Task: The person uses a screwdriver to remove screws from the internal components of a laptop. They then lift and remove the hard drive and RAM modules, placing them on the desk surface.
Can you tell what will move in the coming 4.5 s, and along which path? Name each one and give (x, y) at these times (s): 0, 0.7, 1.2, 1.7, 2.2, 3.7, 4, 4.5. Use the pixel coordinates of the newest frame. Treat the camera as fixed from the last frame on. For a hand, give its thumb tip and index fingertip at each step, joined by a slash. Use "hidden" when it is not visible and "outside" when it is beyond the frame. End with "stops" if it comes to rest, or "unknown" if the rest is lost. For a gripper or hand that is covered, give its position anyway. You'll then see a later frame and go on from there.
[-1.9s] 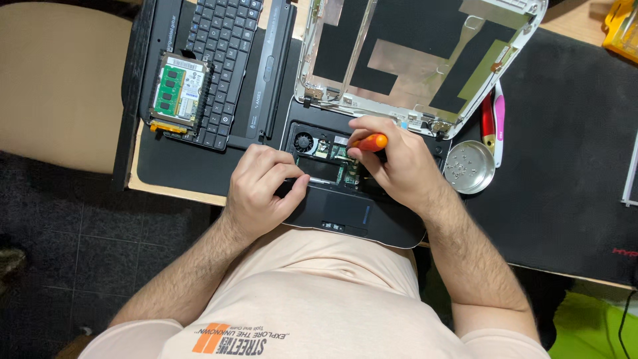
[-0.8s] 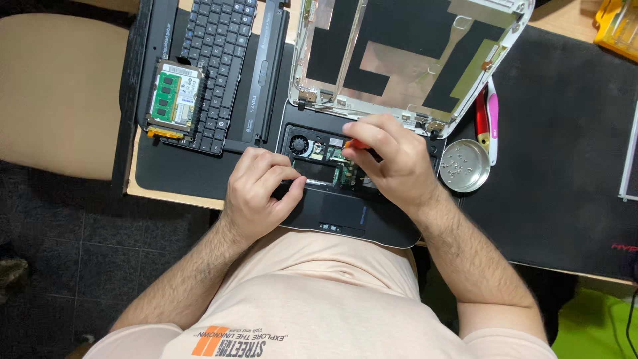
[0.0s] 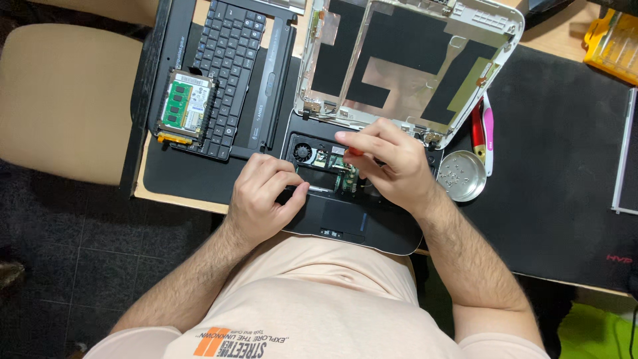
right hand: (347, 152)/(337, 137) (368, 141)/(349, 135) (353, 154)/(357, 135) (362, 140)/(352, 137) (371, 134)/(349, 135) (371, 135)/(346, 137) (372, 134)/(348, 137) (361, 150)/(358, 133)

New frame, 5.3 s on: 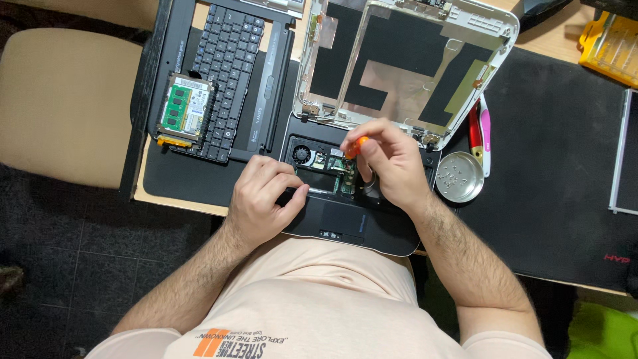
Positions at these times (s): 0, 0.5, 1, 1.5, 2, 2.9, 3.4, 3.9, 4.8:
orange and red screwdriver: (355, 149) (360, 148) (358, 149) (356, 147) (360, 148) (359, 145) (355, 144) (357, 143) (373, 143)
right hand: (365, 138)/(354, 137) (375, 136)/(349, 126) (362, 146)/(358, 136) (372, 135)/(344, 131) (360, 152)/(359, 135) (369, 139)/(350, 126) (362, 141)/(352, 132) (358, 146)/(349, 131) (395, 143)/(375, 129)

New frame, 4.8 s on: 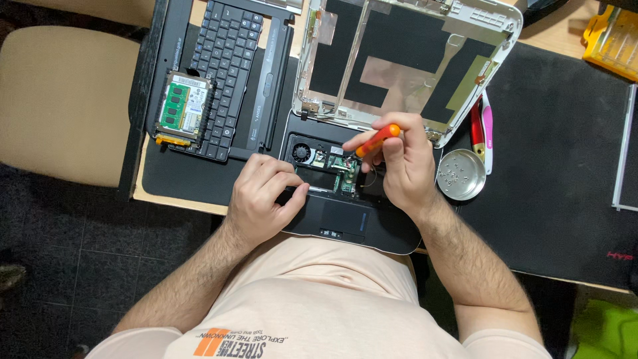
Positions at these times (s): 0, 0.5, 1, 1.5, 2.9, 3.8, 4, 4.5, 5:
orange and red screwdriver: (374, 142) (468, 139) (514, 150) (507, 155) (360, 184) (349, 192) (348, 194) (353, 191) (358, 187)
right hand: (396, 141)/(375, 128) (437, 151)/(439, 138) (489, 151)/(491, 152) (479, 157)/(482, 157) (344, 191)/(353, 174) (341, 197)/(344, 187) (349, 204)/(350, 195) (362, 187)/(345, 189) (365, 183)/(344, 181)

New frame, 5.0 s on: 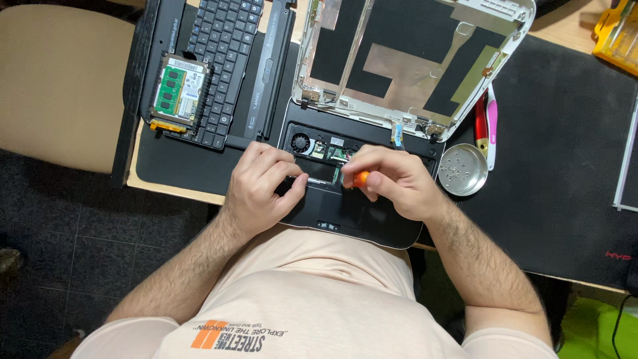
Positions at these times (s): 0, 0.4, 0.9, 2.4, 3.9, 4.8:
right hand: (365, 176)/(344, 173) (367, 177)/(348, 167) (358, 196)/(355, 179) (357, 190)/(348, 174) (371, 167)/(339, 166) (350, 188)/(338, 175)

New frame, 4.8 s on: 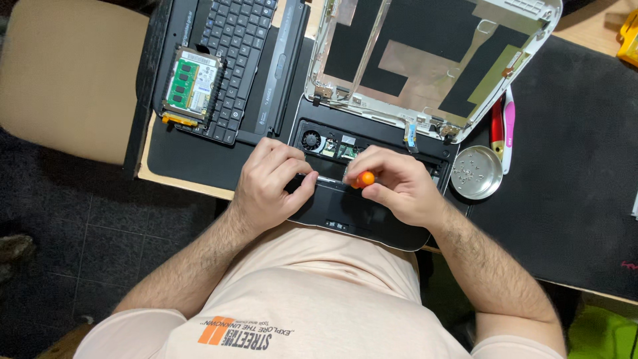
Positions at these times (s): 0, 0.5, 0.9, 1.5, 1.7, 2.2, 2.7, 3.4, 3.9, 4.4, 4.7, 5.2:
orange and red screwdriver: (362, 181) (368, 173) (412, 155) (531, 170) (532, 178) (499, 200) (454, 211) stops
right hand: (360, 187)/(349, 174) (380, 173)/(357, 160) (430, 158)/(404, 140) (567, 178)/(547, 162) (497, 171)/(510, 165) (466, 196)/(499, 180) (433, 209)/(479, 205) (434, 212)/(461, 212) (467, 220)/(464, 213) (457, 223)/(460, 212) (459, 223)/(463, 203) (466, 216)/(456, 206)

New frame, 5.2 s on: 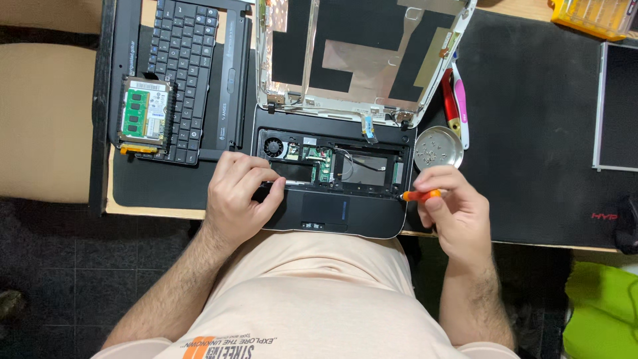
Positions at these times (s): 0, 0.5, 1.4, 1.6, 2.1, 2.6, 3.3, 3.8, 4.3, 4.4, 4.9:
orange and red screwdriver: (418, 195) (420, 193) (419, 196) (422, 195) (418, 193) (421, 193) (419, 189) (443, 187) (503, 158) (503, 159) (513, 170)
right hand: (431, 196)/(422, 188) (444, 188)/(421, 178) (438, 197)/(423, 189) (452, 198)/(427, 178) (441, 192)/(423, 184) (440, 196)/(422, 170) (416, 192)/(415, 169) (449, 190)/(443, 168) (487, 146)/(491, 145) (489, 148)/(492, 148) (499, 156)/(502, 155)

